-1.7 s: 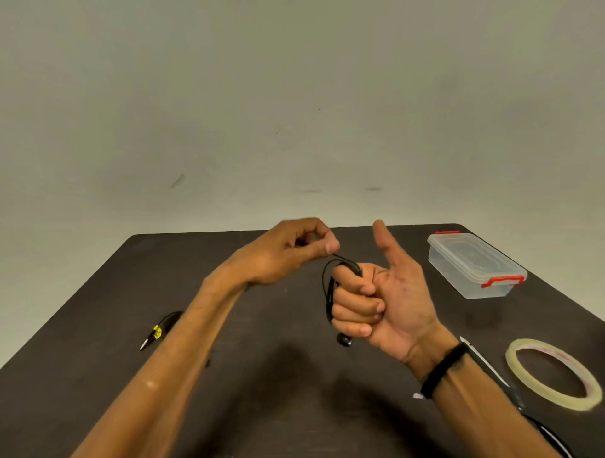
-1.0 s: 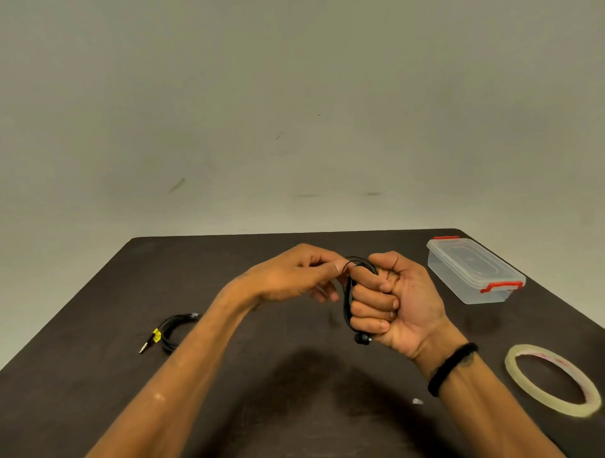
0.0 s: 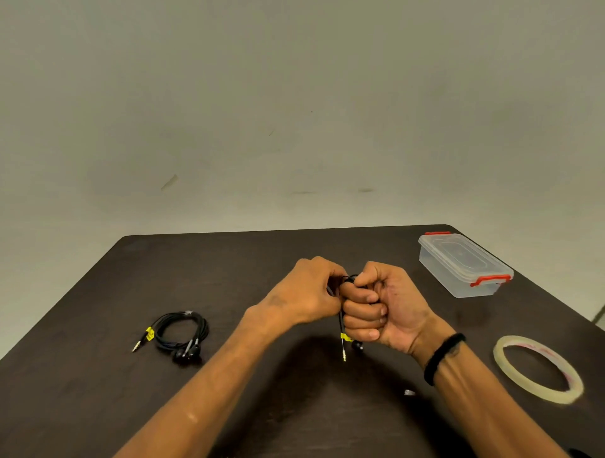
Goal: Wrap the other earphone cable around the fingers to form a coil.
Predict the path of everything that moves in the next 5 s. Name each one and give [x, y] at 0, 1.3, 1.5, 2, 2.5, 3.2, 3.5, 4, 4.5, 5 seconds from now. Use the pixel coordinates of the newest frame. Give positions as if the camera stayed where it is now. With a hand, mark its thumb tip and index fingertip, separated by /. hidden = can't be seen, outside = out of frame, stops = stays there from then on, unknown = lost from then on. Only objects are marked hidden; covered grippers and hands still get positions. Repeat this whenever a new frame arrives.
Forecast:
black earphones with yellow tag: [346, 312] [348, 299] [349, 299] [358, 293] [350, 291] [349, 298] [347, 299] [351, 293] [325, 285] [326, 288]
left hand: [337, 298]/[346, 296] [327, 278]/[333, 280] [341, 291]/[351, 291] [351, 282]/[358, 279] [340, 262]/[358, 266] [344, 287]/[366, 292] [345, 288]/[352, 291] [347, 279]/[353, 290] [317, 267]/[321, 267] [320, 277]/[337, 263]
right hand: [354, 283]/[374, 294] [359, 267]/[380, 288] [363, 264]/[382, 286] [370, 260]/[391, 282] [362, 263]/[387, 284] [349, 264]/[365, 294] [352, 260]/[370, 300] [359, 249]/[351, 276] [334, 275]/[328, 283] [339, 277]/[331, 284]

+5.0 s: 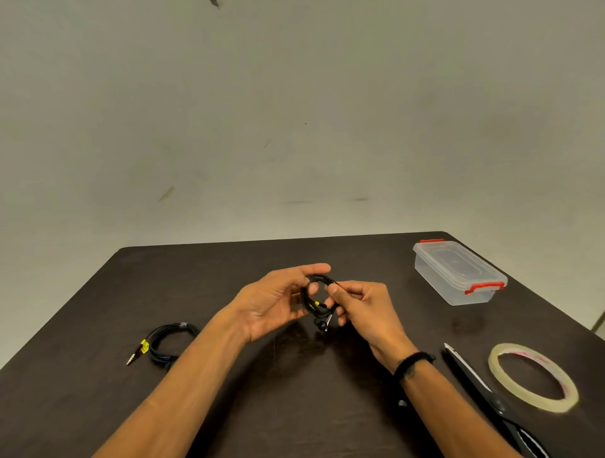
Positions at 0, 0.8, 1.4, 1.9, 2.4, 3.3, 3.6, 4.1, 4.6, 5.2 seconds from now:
black earphones with yellow tag: [320, 297] [317, 294] [316, 293] [325, 286] [327, 287] [327, 286] [326, 285] [330, 288] [332, 288] [320, 303]
left hand: [313, 287]/[331, 273] [304, 248]/[305, 248] [283, 268]/[288, 268] [304, 279]/[313, 281] [305, 256]/[284, 286] [302, 275]/[304, 275] [305, 276]/[309, 275] [332, 285]/[333, 288] [325, 294]/[326, 293] [305, 284]/[313, 289]
right hand: [333, 286]/[325, 293] [330, 284]/[324, 295] [329, 281]/[322, 291] [340, 276]/[331, 283] [342, 276]/[335, 287] [344, 275]/[336, 285] [341, 277]/[333, 285] [342, 279]/[334, 290] [349, 277]/[340, 286] [325, 288]/[325, 310]

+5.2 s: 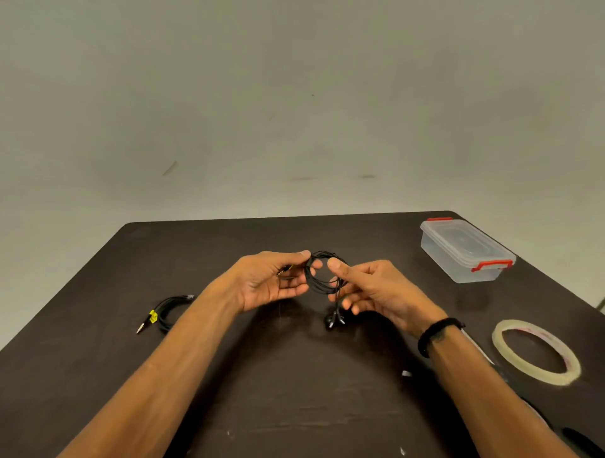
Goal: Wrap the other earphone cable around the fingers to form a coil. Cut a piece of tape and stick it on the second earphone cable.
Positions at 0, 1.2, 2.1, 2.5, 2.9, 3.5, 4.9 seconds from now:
black earphones with yellow tag: [326, 278] [323, 297] stops
black-handled scissors: [509, 385] [509, 385] outside outside outside [572, 335] outside
roll of clear tape: [536, 351] [536, 351] [536, 351] [536, 351] [536, 351] [538, 358] [548, 373]
left hand: [311, 259]/[319, 265] [310, 243]/[311, 248] [529, 368]/[489, 345] [503, 347]/[496, 346] [494, 342]/[492, 345] [482, 348]/[479, 352] [453, 330]/[454, 331]
right hand: [331, 263]/[330, 286] [362, 245]/[360, 269] outside/[561, 434] outside outside [551, 349]/[569, 326] [572, 381]/[563, 436]

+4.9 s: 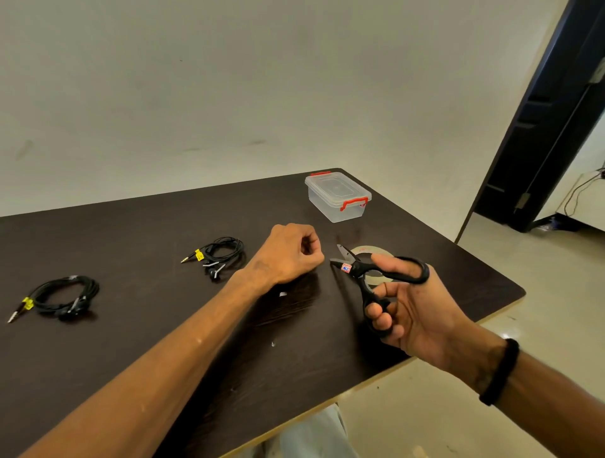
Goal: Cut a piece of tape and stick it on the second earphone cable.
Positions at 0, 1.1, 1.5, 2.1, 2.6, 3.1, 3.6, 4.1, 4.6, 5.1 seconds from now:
black-handled scissors: [372, 279] [305, 345] stops
small piece of clear tape: hidden [250, 263] [249, 264] [250, 263] [239, 268] [245, 272] [256, 250] [261, 252] [258, 274] [257, 268]
left hand: [319, 254]/[318, 255] [262, 249]/[255, 254] [249, 259]/[251, 252] [250, 262]/[255, 255] [241, 266]/[251, 253] [245, 271]/[255, 257] [240, 254]/[246, 248] [236, 250]/[246, 248] [246, 250]/[261, 284] [247, 266]/[251, 267]
right hand: [369, 261]/[369, 299] [273, 262]/[272, 258] [254, 279]/[241, 244] [257, 261]/[254, 261] [236, 283]/[229, 266] [245, 279]/[246, 278] [268, 251]/[267, 254] [278, 241]/[275, 247] [275, 276]/[260, 269] [273, 270]/[272, 263]

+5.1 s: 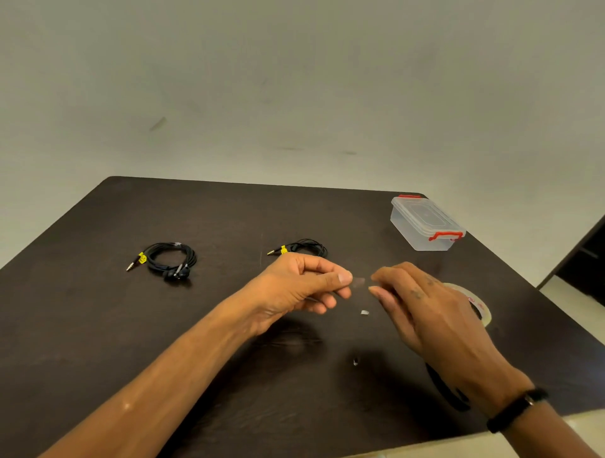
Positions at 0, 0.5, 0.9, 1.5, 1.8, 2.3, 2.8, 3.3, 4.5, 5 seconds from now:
black earphones with yellow tag: [304, 248] [304, 248] [304, 248] [311, 244] [317, 238] [301, 244] [298, 244] [296, 245] [310, 250] [313, 236]
small piece of clear tape: [359, 282] [339, 260] [336, 222] [330, 227] [322, 224] [315, 229] [313, 229] [309, 233] [306, 237] [309, 233]
left hand: [350, 278]/[352, 279] [331, 258]/[337, 254] [294, 223]/[297, 210] [310, 236]/[311, 234] [309, 228]/[312, 224] [296, 228]/[296, 230] [299, 226]/[299, 227] [300, 226]/[301, 228] [299, 239]/[298, 249] [305, 229]/[307, 232]
right hand: [377, 289]/[374, 281] [339, 260]/[359, 241] [344, 217]/[358, 207] [316, 232]/[349, 215] [318, 234]/[343, 216] [318, 225]/[334, 212] [307, 233]/[326, 211] [305, 237]/[323, 215] [296, 245]/[313, 210] [313, 228]/[322, 223]

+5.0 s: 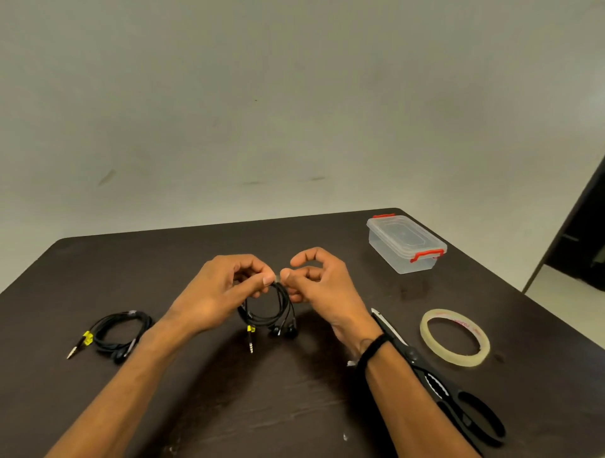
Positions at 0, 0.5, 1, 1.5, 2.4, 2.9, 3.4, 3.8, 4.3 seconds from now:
black earphones with yellow tag: [266, 306] [269, 304] [272, 298] [271, 297] [272, 299] [272, 304] [269, 300] [267, 301] [263, 287]
small piece of clear tape: [278, 280] [280, 278] [281, 270] [273, 270] [275, 269] [273, 274] [272, 269] [279, 272] [263, 262]
left hand: [271, 277]/[274, 281] [273, 273]/[281, 277] [274, 264]/[279, 265] [269, 264]/[273, 266] [267, 264]/[270, 267] [266, 269]/[270, 271] [268, 267]/[273, 267] [271, 273]/[283, 261] [254, 259]/[260, 251]
right hand: [282, 273]/[292, 265] [278, 286]/[277, 283] [278, 274]/[268, 279] [271, 296]/[267, 282] [273, 274]/[276, 275] [276, 273]/[289, 262] [275, 274]/[273, 272] [272, 276]/[270, 284] [272, 279]/[281, 271]

